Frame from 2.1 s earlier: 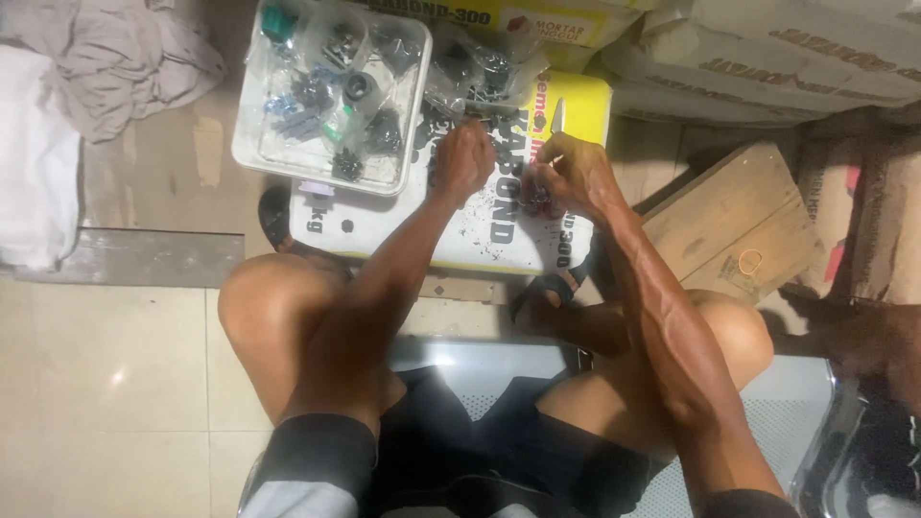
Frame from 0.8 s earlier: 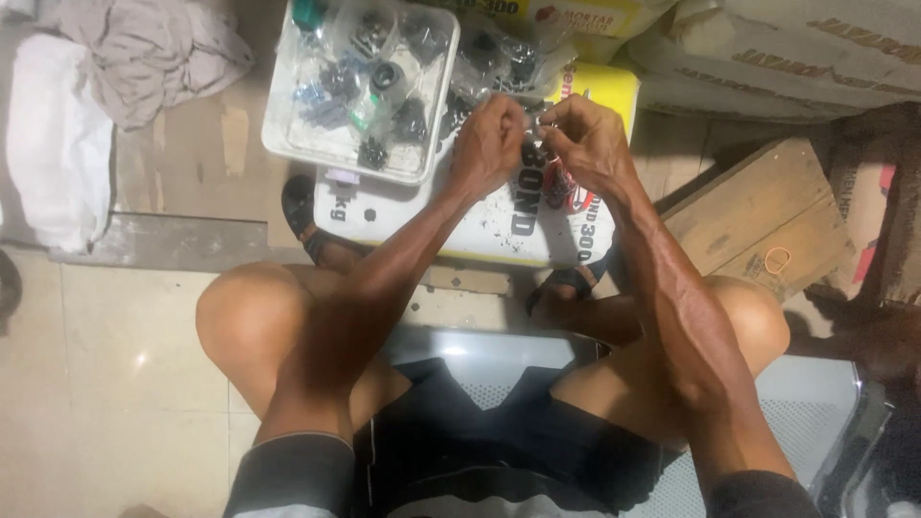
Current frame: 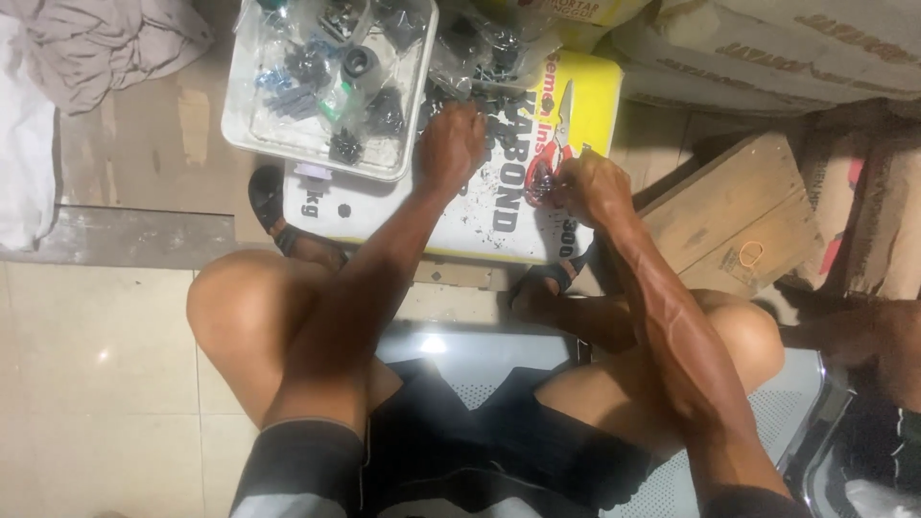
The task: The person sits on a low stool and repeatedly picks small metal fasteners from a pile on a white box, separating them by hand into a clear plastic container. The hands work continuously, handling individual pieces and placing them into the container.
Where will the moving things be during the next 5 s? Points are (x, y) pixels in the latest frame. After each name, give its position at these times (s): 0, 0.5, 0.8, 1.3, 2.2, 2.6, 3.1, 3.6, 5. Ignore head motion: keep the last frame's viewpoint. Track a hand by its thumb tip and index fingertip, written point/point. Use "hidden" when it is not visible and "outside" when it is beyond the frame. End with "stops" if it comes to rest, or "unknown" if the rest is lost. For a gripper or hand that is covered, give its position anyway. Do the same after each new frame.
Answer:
small metal fastener: hidden hidden (582, 167) (526, 130) (492, 143) (509, 125) (534, 153) hidden hidden
left hand: (479, 119)/(475, 128) (489, 109)/(492, 117) (502, 118)/(504, 122) (494, 96)/(493, 85) (484, 141)/(495, 147) (511, 122)/(500, 113) (475, 120)/(471, 119) (480, 137)/(480, 137) (489, 137)/(498, 135)
right hand: (559, 197)/(555, 188) (554, 200)/(554, 191) (565, 169)/(565, 168) (527, 131)/(535, 126) (497, 144)/(497, 135) (519, 137)/(514, 129) (526, 167)/(526, 165) (564, 202)/(555, 196) (541, 152)/(531, 155)

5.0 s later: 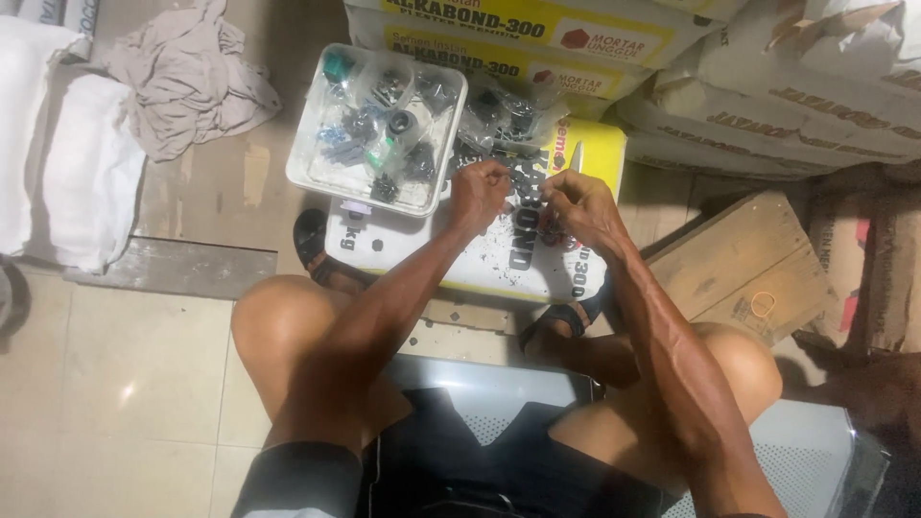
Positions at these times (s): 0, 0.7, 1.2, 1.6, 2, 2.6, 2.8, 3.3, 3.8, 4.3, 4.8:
small metal fastener: (543, 191) (531, 183) (521, 182) (522, 182) (534, 171) hidden hidden hidden hidden hidden hidden
small metal fastener: hidden hidden hidden hidden hidden hidden hidden hidden (533, 190) (526, 181) (510, 180)
left hand: (506, 181)/(514, 180) (500, 185)/(505, 185) (500, 176)/(508, 177) (506, 173)/(514, 176) (530, 174)/(537, 176) (491, 201)/(497, 197) (493, 201)/(497, 206) (502, 202)/(503, 204) (505, 191)/(509, 190) (495, 169)/(496, 160) (498, 170)/(505, 165)
right hand: (550, 191)/(541, 193) (536, 186)/(526, 176) (535, 192)/(521, 180) (535, 187)/(521, 178) (538, 172)/(530, 166) (540, 183)/(538, 173) (552, 204)/(548, 203) (542, 230)/(536, 229) (539, 193)/(535, 192) (537, 194)/(526, 179) (522, 189)/(514, 178)

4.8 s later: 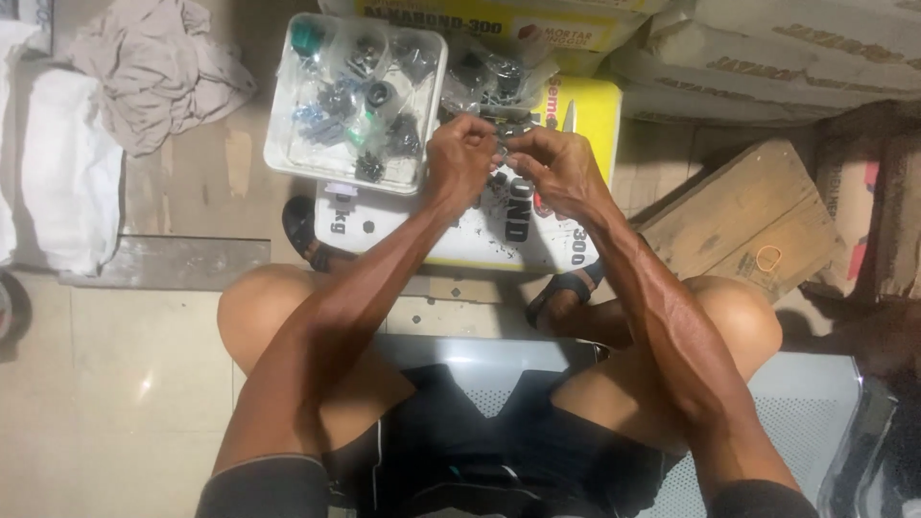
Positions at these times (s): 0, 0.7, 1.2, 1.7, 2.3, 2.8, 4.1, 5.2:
left hand: (488, 140)/(495, 134) (487, 189)/(484, 189) (501, 188)/(498, 197) (499, 180)/(497, 188) (487, 159)/(494, 153) (495, 158)/(498, 154) (483, 186)/(478, 194) (497, 157)/(497, 147)
right hand: (514, 159)/(505, 147) (524, 164)/(522, 151) (558, 207)/(543, 195) (552, 189)/(545, 186) (531, 171)/(518, 156) (524, 170)/(514, 159) (560, 194)/(547, 187) (525, 173)/(517, 167)

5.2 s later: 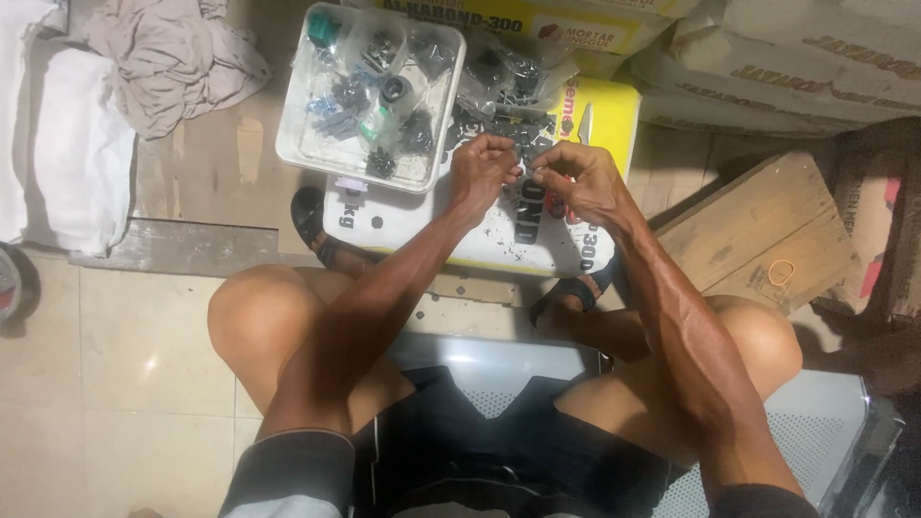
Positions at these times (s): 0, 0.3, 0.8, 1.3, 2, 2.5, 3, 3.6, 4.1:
small metal fastener: (527, 168) (527, 173) (524, 172) (534, 150) hidden hidden hidden hidden hidden
small metal fastener: hidden hidden hidden hidden hidden hidden (557, 164) (551, 166) (555, 129)
left hand: (511, 157)/(512, 147) (517, 159)/(517, 150) (514, 161)/(521, 157) (523, 153)/(538, 147) (475, 189)/(475, 186) (488, 177)/(488, 173) (492, 178)/(498, 178) (488, 179)/(493, 184) (521, 128)/(528, 114)
right hand: (540, 174)/(532, 168) (537, 176)/(530, 172) (534, 178)/(527, 180) (539, 157)/(534, 149) (565, 205)/(554, 197) (559, 196)/(553, 195) (562, 166)/(553, 168) (556, 170)/(547, 171) (563, 152)/(551, 121)

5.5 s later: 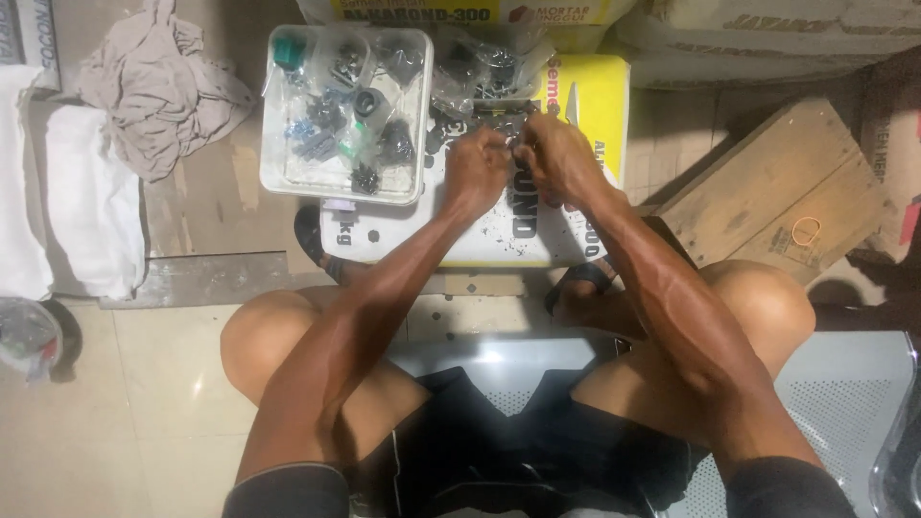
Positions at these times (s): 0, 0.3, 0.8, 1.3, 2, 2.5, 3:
small metal fastener: hidden hidden hidden (525, 147) (508, 151) (509, 156) (513, 163)
left hand: (494, 155)/(505, 145) (467, 192)/(468, 188) (477, 190)/(478, 194) (486, 153)/(490, 148) (485, 146)/(484, 135) (493, 147)/(499, 138) (507, 161)/(513, 161)
right hand: (524, 155)/(522, 146) (545, 173)/(541, 157) (550, 194)/(551, 190) (534, 150)/(520, 144) (521, 151)/(509, 144) (519, 157)/(510, 149) (516, 164)/(523, 166)

